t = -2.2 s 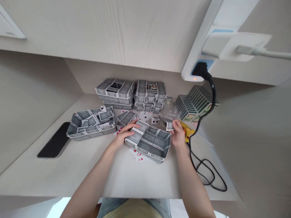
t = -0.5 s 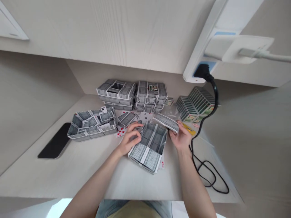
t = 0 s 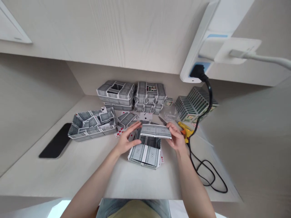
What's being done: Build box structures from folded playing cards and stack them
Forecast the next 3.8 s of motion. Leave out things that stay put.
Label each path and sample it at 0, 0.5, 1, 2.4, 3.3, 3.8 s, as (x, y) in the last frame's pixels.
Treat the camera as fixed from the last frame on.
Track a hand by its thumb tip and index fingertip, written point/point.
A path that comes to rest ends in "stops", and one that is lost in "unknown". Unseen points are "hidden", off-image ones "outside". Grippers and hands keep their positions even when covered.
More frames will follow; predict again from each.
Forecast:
folded playing card lid panel: (156, 131) (153, 122) (151, 119) (149, 122) stops
left hand: (141, 141)/(140, 124) (141, 128)/(138, 116) (138, 122)/(138, 116) (137, 126)/(137, 118) (137, 124)/(138, 120) (137, 125)/(139, 120)
right hand: (169, 128)/(167, 127) (165, 129)/(165, 119) (162, 128)/(162, 122) (161, 128)/(159, 123) stops

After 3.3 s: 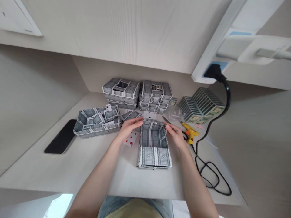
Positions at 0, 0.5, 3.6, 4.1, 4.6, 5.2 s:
left hand: (142, 123)/(143, 118) (143, 124)/(144, 119) (143, 123)/(142, 128) (142, 126)/(143, 125) (140, 126)/(140, 121) (141, 127)/(141, 119)

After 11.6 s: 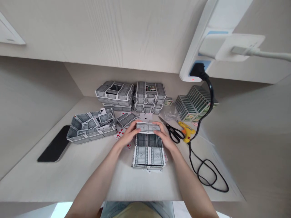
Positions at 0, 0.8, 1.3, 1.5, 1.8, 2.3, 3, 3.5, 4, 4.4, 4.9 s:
open box of folded playing cards: (149, 148) (145, 146) (136, 152) (136, 153) (136, 153) (137, 154) (143, 134) (151, 131) (144, 144) (150, 154) (150, 154)
folded playing card lid panel: (148, 128) (145, 128) (150, 138) (151, 140) (150, 140) (151, 143) (160, 133) (167, 130) (158, 141) (165, 156) (165, 156)
left hand: (140, 130)/(142, 122) (136, 132)/(139, 118) (137, 133)/(140, 130) (137, 133)/(140, 130) (138, 133)/(140, 131) (132, 122)/(137, 128) (119, 117)/(134, 120) (131, 123)/(139, 122) (131, 120)/(134, 127) (133, 124)/(134, 123) (137, 129)/(139, 122)

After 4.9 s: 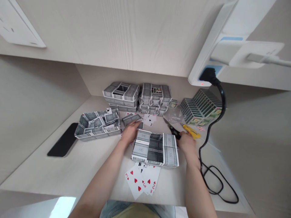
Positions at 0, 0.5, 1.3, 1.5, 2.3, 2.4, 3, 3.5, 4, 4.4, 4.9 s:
black-handled scissors: (173, 130) (171, 130) (164, 128) (164, 128) (161, 128) (161, 128) (170, 133) (166, 134) (162, 136) stops
single gray-backed playing card: (139, 125) (139, 127) (140, 125) (136, 122) (141, 114) (145, 116) (142, 117) (138, 121) (140, 123) stops
left hand: (142, 130)/(144, 123) (143, 131)/(143, 124) (136, 120)/(136, 121) (133, 117)/(132, 119) (144, 119)/(143, 120) (146, 120)/(146, 122) (145, 122)/(146, 126) (142, 127)/(142, 131) (144, 129)/(143, 132) (145, 130)/(144, 134) (145, 130)/(144, 135)
right hand: (176, 139)/(180, 136) (174, 139)/(176, 135) (163, 130)/(163, 133) (163, 131)/(161, 134) (162, 131)/(160, 134) (163, 133)/(160, 137) (174, 139)/(169, 141) (169, 138)/(168, 142) (164, 140)/(164, 143) (162, 140)/(165, 144) (161, 140)/(162, 143)

